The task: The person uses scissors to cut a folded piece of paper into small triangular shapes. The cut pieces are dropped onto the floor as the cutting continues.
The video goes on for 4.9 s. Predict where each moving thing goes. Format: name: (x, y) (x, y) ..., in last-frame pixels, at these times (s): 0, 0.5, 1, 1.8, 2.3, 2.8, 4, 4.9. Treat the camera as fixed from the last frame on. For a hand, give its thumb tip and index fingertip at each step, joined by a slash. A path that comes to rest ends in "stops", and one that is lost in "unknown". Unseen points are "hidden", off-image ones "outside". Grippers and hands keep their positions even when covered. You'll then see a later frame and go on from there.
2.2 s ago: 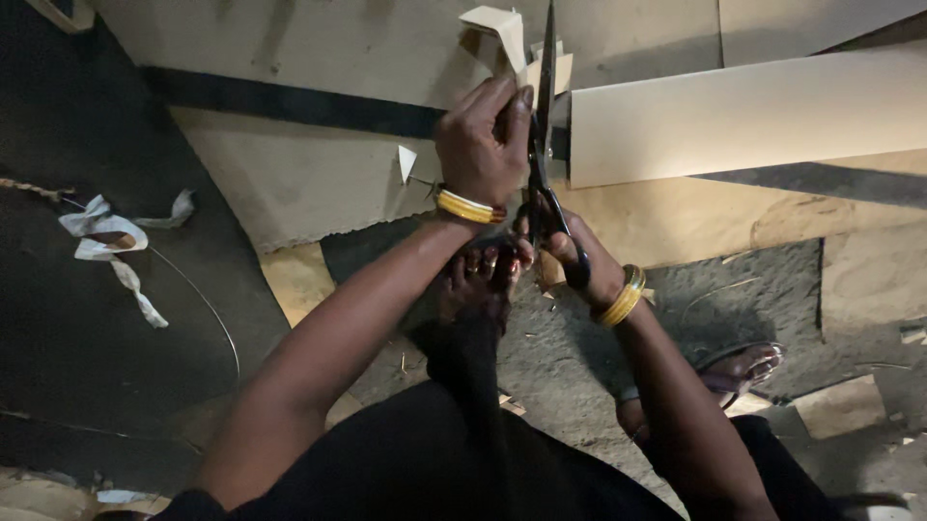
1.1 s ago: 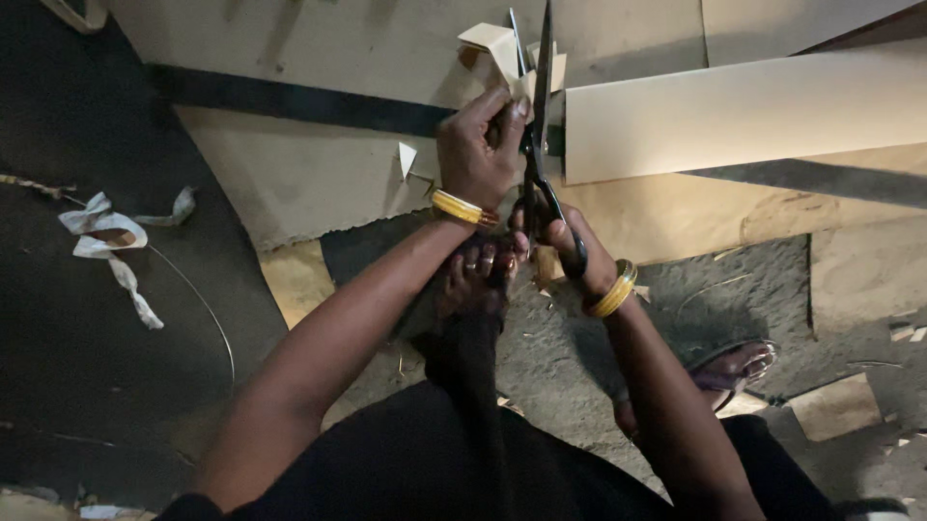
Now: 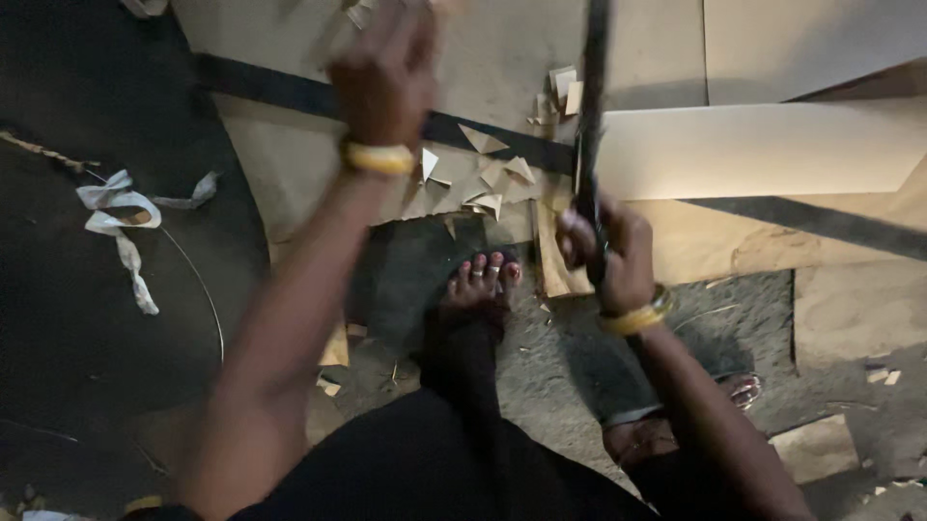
large black scissors: (589, 137) (686, 173) (665, 186) (609, 211) (591, 235) (588, 197) (588, 182) (590, 180)
long folded cream paper strip: (756, 151) (756, 151) (756, 151) (746, 71) (739, 70) (744, 86) (735, 76) (730, 105)
right hand: (566, 212)/(567, 225) (637, 243)/(633, 246) (631, 251)/(628, 262) (590, 293)/(593, 275) (589, 308)/(575, 301) (580, 265)/(572, 265) (564, 248)/(572, 253) (563, 247)/(570, 249)

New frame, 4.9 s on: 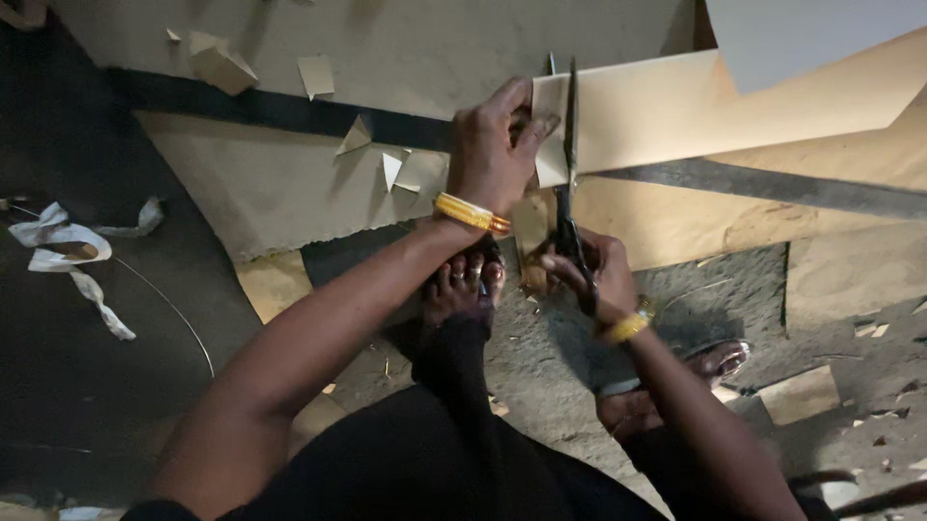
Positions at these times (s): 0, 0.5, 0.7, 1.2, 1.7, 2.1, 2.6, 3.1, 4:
large black scissors: (569, 184) (569, 176) (565, 166) (577, 169) (572, 162) (565, 152) (549, 172) (547, 170) (551, 177)
long folded cream paper strip: (724, 106) (724, 109) (719, 104) (743, 123) stops
small folded cream paper piece: hidden hidden hidden hidden hidden (537, 146) (522, 137) (523, 140) (528, 194)
left hand: (553, 119)/(535, 105) (556, 130)/(537, 116) (552, 124)/(531, 116) (554, 117)/(544, 122) (559, 115)/(545, 134) (542, 105)/(537, 110) (530, 85)/(518, 87) (529, 93)/(518, 96) (535, 142)/(526, 139)
right hand: (543, 260)/(550, 259) (541, 256)/(554, 251) (537, 243)/(547, 248) (543, 251)/(559, 247) (543, 243)/(553, 234) (543, 229)/(552, 237) (536, 255)/(540, 247) (526, 247)/(538, 252) (530, 254)/(540, 255)

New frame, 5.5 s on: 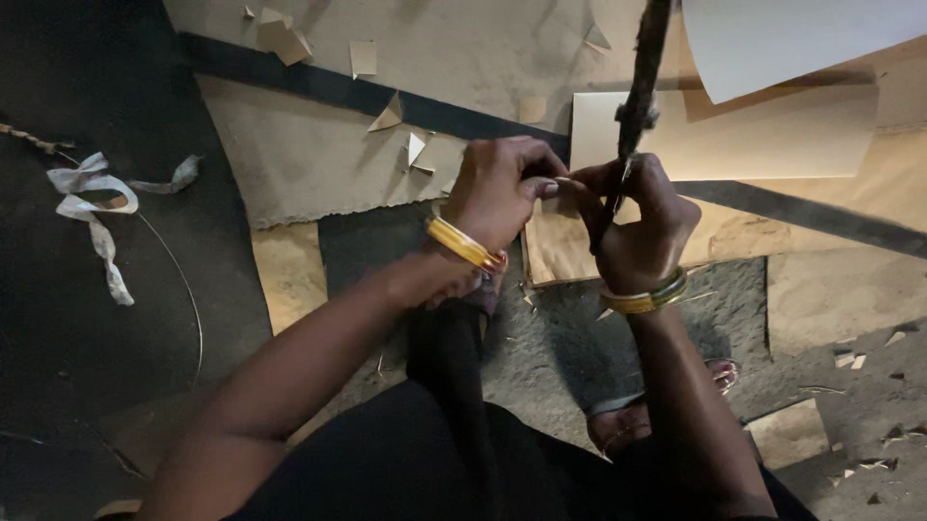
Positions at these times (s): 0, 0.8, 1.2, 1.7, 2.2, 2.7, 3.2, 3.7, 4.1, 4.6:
large black scissors: (634, 116) (575, 126) (548, 138) (548, 131) (545, 133) (543, 140) (587, 125) (657, 98) stops
small folded cream paper piece: (568, 181) (501, 55) (534, 75) (537, 72) (535, 71) (523, 98) (515, 126) (548, 157) (550, 172) (559, 189)
left hand: (550, 182)/(561, 170) (483, 51)/(475, 11) (522, 76)/(517, 59) (530, 74)/(525, 62) (527, 72)/(523, 59) (527, 95)/(522, 85) (501, 87)/(515, 103) (538, 128)/(550, 117) (543, 147)/(552, 125) (556, 161)/(564, 125)
right hand: (566, 179)/(594, 170) (563, 194)/(563, 201) (547, 215)/(541, 222) (540, 210)/(539, 212) (528, 198)/(538, 211) (524, 205)/(540, 216) (540, 205)/(564, 199) (557, 187)/(602, 128) (568, 181)/(601, 168) (575, 184)/(597, 169)

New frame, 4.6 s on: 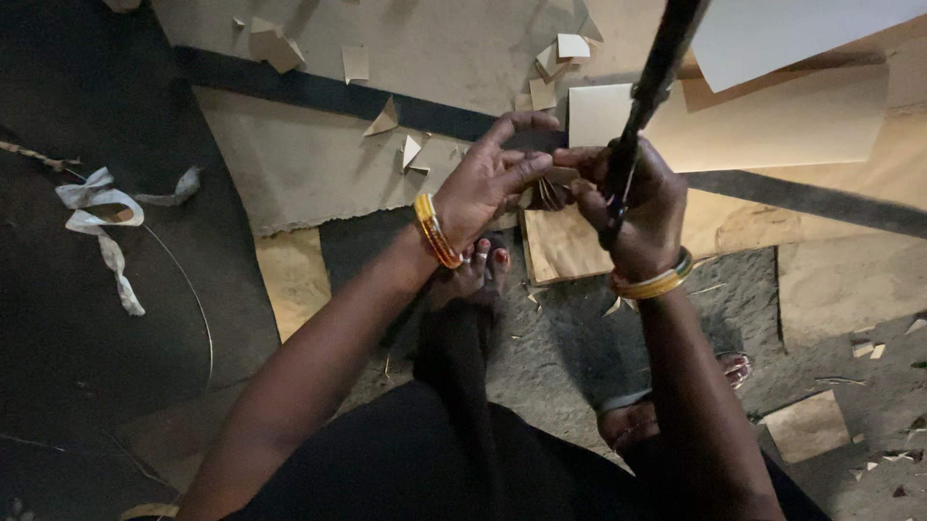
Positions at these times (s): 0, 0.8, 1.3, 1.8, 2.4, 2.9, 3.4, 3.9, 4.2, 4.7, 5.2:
large black scissors: (645, 98) (588, 110) (552, 170) (598, 124) (545, 146) (545, 149) (551, 145) (545, 150) (551, 145) (543, 151) (533, 152)
small folded cream paper piece: (552, 188) (543, 219) (531, 115) outside (546, 4) (545, 11) (557, 31) (556, 30) (552, 29) (527, 36) (514, 41)
left hand: (548, 160)/(556, 122) (528, 163)/(539, 147) (476, 183)/(490, 193) (500, 86)/(497, 59) (529, 67)/(510, 16) (528, 63)/(525, 66) (538, 83)/(526, 91) (535, 84)/(519, 90) (534, 87)/(523, 95) (537, 97)/(524, 106) (528, 100)/(514, 115)
right hand: (567, 183)/(589, 167) (592, 189)/(621, 154) (593, 215)/(610, 189) (572, 204)/(589, 172) (547, 220)/(547, 228) (543, 219)/(545, 227) (555, 217)/(550, 219) (540, 216)/(548, 224) (555, 216)/(545, 223) (551, 214)/(528, 223) (529, 215)/(526, 227)

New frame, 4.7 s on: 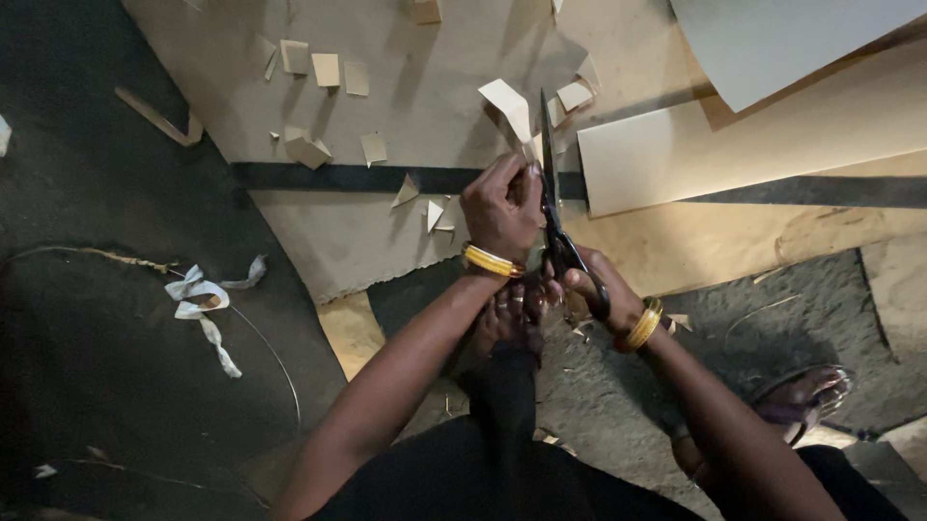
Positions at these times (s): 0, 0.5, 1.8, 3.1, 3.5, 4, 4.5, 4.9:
large black scissors: (552, 210) (543, 210) (660, 175) (588, 239) (585, 229) stops
long folded cream paper strip: (753, 140) (753, 140) (753, 140) (706, 104) (707, 103) (701, 98) (702, 112) (702, 112)
left hand: (533, 168)/(522, 178) (526, 169)/(515, 185) (550, 114)/(541, 95) (544, 129)/(528, 126) (545, 129)/(536, 122) (546, 131)/(532, 125) (545, 143)/(527, 113) (547, 149)/(535, 118)
right hand: (564, 275)/(549, 277) (545, 275)/(547, 281) (623, 249)/(621, 259) (592, 319)/(597, 308) (587, 308)/(590, 293) (579, 288)/(591, 292) (573, 289)/(588, 290) (569, 287)/(585, 286)

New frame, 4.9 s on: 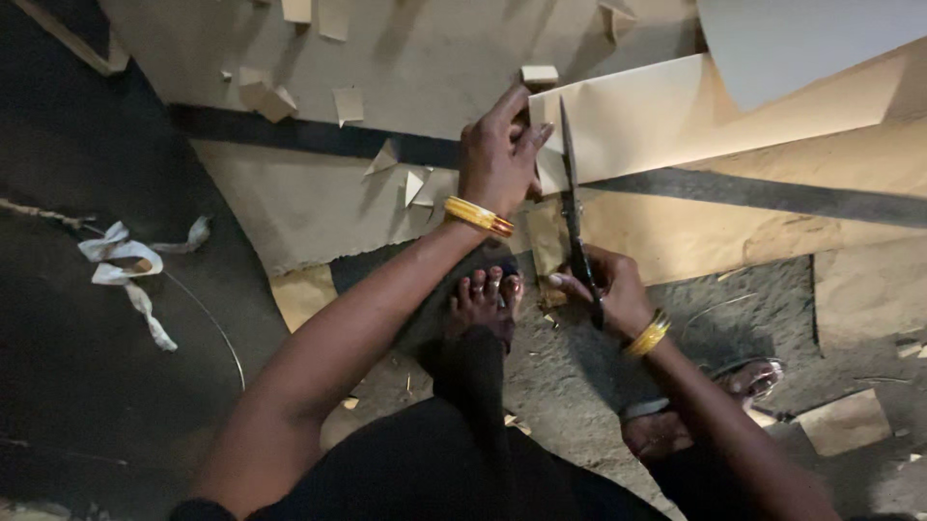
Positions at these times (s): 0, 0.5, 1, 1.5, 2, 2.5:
large black scissors: (572, 211) (572, 208) (572, 208) (574, 208) (567, 198) (561, 170)
long folded cream paper strip: (714, 109) (728, 112) (728, 124) (722, 135) (712, 129) (723, 113)
left hand: (550, 130)/(541, 94) (550, 137)/(535, 103) (548, 159)/(534, 129) (551, 173)/(535, 151) (552, 162)/(530, 160) (541, 147)/(536, 145)
right hand: (553, 278)/(568, 278) (553, 271)/(566, 274) (555, 269)/(566, 270) (553, 274)/(567, 270) (550, 267)/(561, 263) (544, 239)/(558, 254)

